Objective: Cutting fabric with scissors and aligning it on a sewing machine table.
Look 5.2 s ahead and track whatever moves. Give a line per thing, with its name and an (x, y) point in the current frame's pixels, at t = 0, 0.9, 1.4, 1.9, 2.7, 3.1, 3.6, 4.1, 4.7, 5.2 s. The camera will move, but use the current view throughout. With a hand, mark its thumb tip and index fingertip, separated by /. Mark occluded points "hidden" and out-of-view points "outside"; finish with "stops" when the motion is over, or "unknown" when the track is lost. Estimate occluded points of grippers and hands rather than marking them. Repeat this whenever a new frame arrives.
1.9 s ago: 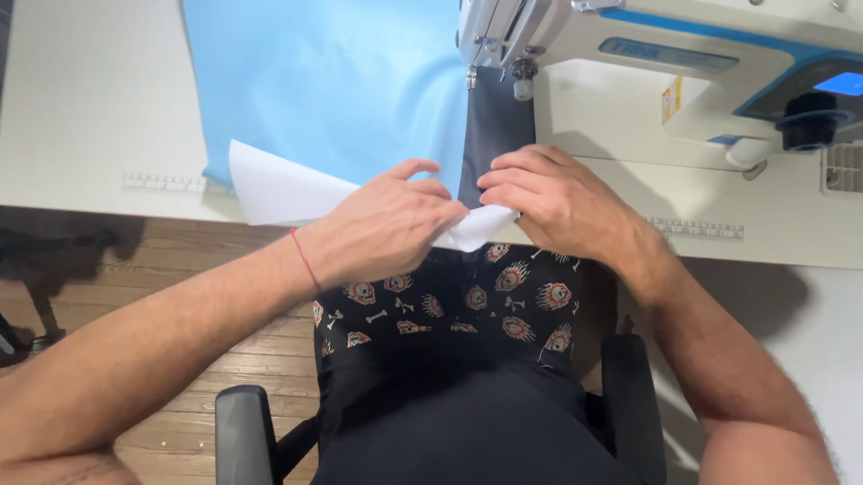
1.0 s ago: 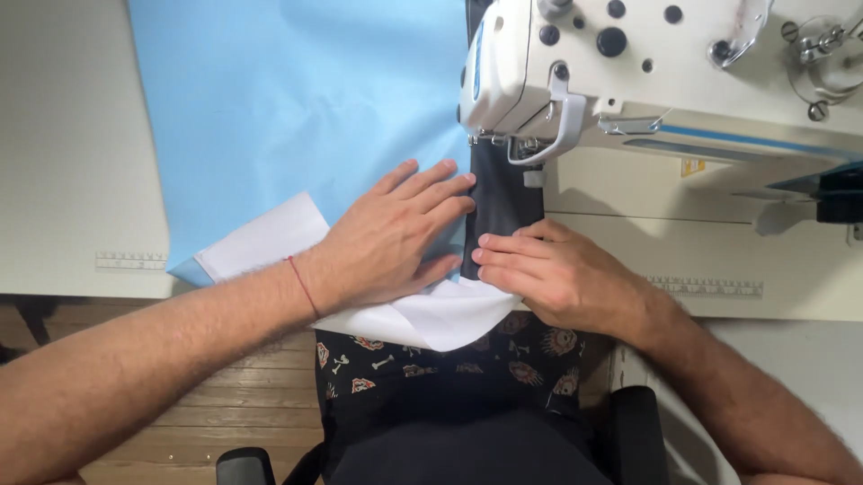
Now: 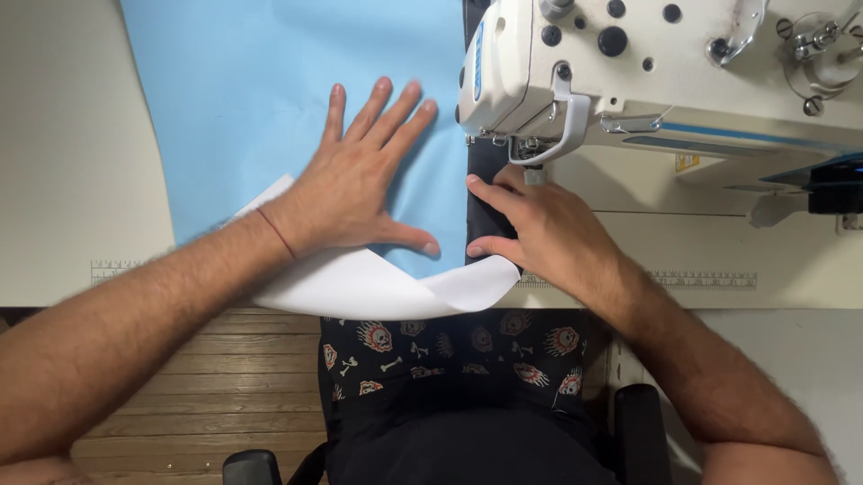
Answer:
light blue fabric piece with black and white panels: (330, 155) (330, 149) (334, 150) (333, 146) (333, 133) (331, 123) (333, 119) (335, 121) (332, 128) (328, 125)
left hand: (440, 256)/(430, 110) (422, 265)/(418, 100) (425, 264)/(424, 99) (427, 261)/(425, 95) (429, 234)/(425, 70) (429, 220)/(423, 55) (432, 205)/(423, 45) (431, 195)/(422, 54) (427, 225)/(459, 203) (417, 222)/(452, 208)
right hand: (472, 256)/(475, 181) (480, 277)/(502, 155) (484, 274)/(507, 150) (489, 270)/(507, 146) (493, 243)/(509, 149) (497, 227)/(525, 146) (494, 211)/(530, 162) (497, 207)/(545, 166) (497, 206)/(479, 186) (506, 202)/(487, 186)

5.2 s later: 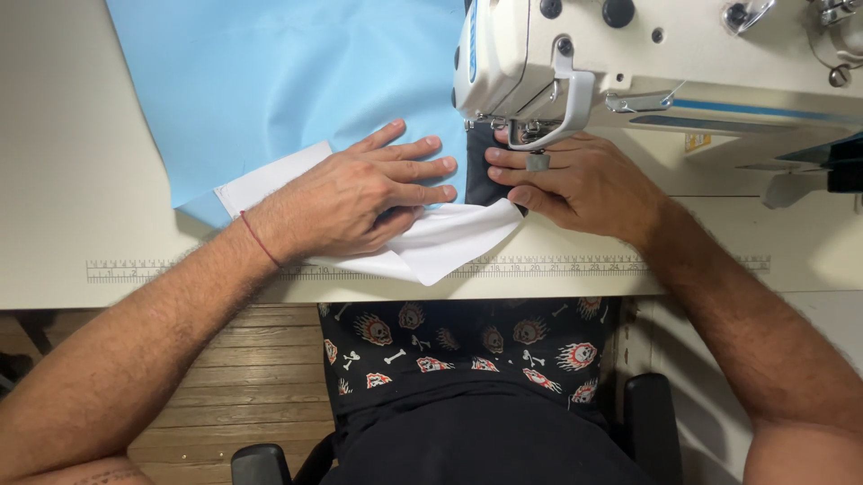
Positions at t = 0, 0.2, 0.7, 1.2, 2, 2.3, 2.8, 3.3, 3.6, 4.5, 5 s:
light blue fabric piece with black and white panels: (324, 115) (323, 113) (321, 105) (320, 97) (317, 85) (317, 81) (315, 77) (316, 70) (308, 74) (321, 60) (320, 56)
left hand: (419, 213)/(455, 198) (418, 210)/(455, 195) (412, 196)/(450, 183) (415, 184)/(453, 171) (415, 164)/(452, 152) (412, 156)/(449, 146) (409, 157)/(456, 144) (407, 154)/(453, 140) (398, 143)/(447, 138) (419, 138)/(451, 133) (413, 136)/(453, 131)
right hand: (511, 190)/(491, 174) (513, 186)/(492, 170) (520, 177)/(493, 154) (526, 176)/(501, 143) (529, 155)/(506, 126) (536, 162)/(511, 130) (546, 173)/(512, 134) (549, 164)/(521, 130) (552, 169)/(531, 139) (569, 169)/(571, 144) (711, 220)/(753, 186)

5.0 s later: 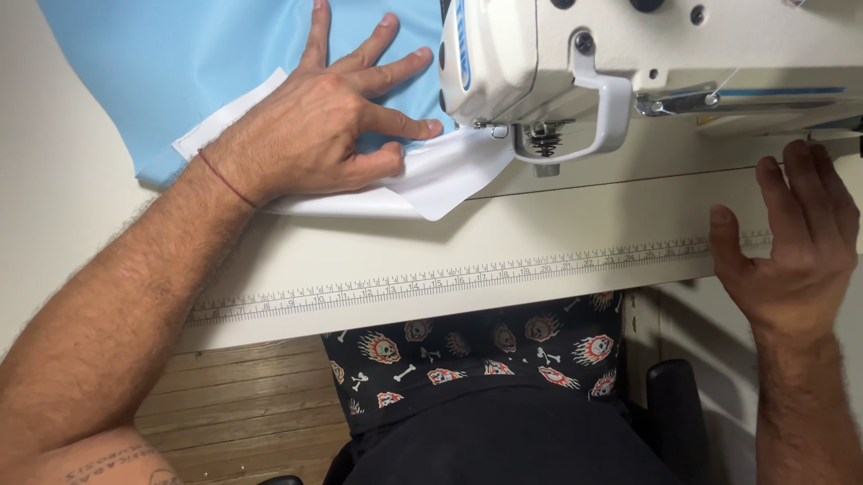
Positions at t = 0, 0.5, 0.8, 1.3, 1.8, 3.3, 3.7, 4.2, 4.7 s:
light blue fabric piece with black and white panels: (276, 73) (279, 78) (274, 76) (276, 80) (261, 78) (5, 230) (7, 214) (221, 174) (11, 225)
left hand: (393, 149)/(436, 137) (389, 152)/(438, 141) (392, 153)/(440, 136) (469, 168)/(455, 34) (451, 178)/(436, 35) (305, 284)/(281, 253) (303, 268)/(300, 264) (274, 244)/(274, 234) (185, 391)/(203, 354)
right hand: (723, 203)/(768, 164) (685, 224)/(745, 172) (625, 248)/(659, 205) (553, 237)/(583, 172) (483, 219)/(488, 125) outside outside outside (575, 356)/(566, 340)

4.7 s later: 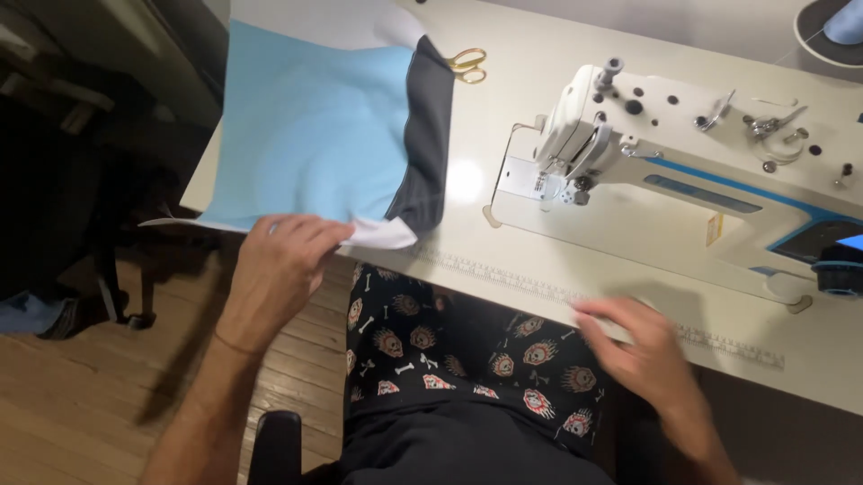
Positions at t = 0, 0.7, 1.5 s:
light blue fabric piece with black and white panels: (321, 128) (298, 148) (285, 144)
gold-handled scissors: (460, 66) (475, 63) (410, 285)
left hand: (328, 251)/(354, 231) (352, 285)/(336, 263) (408, 288)/(431, 286)
right hand: (578, 324)/(575, 311) (487, 69)/(484, 58) (436, 324)/(434, 329)

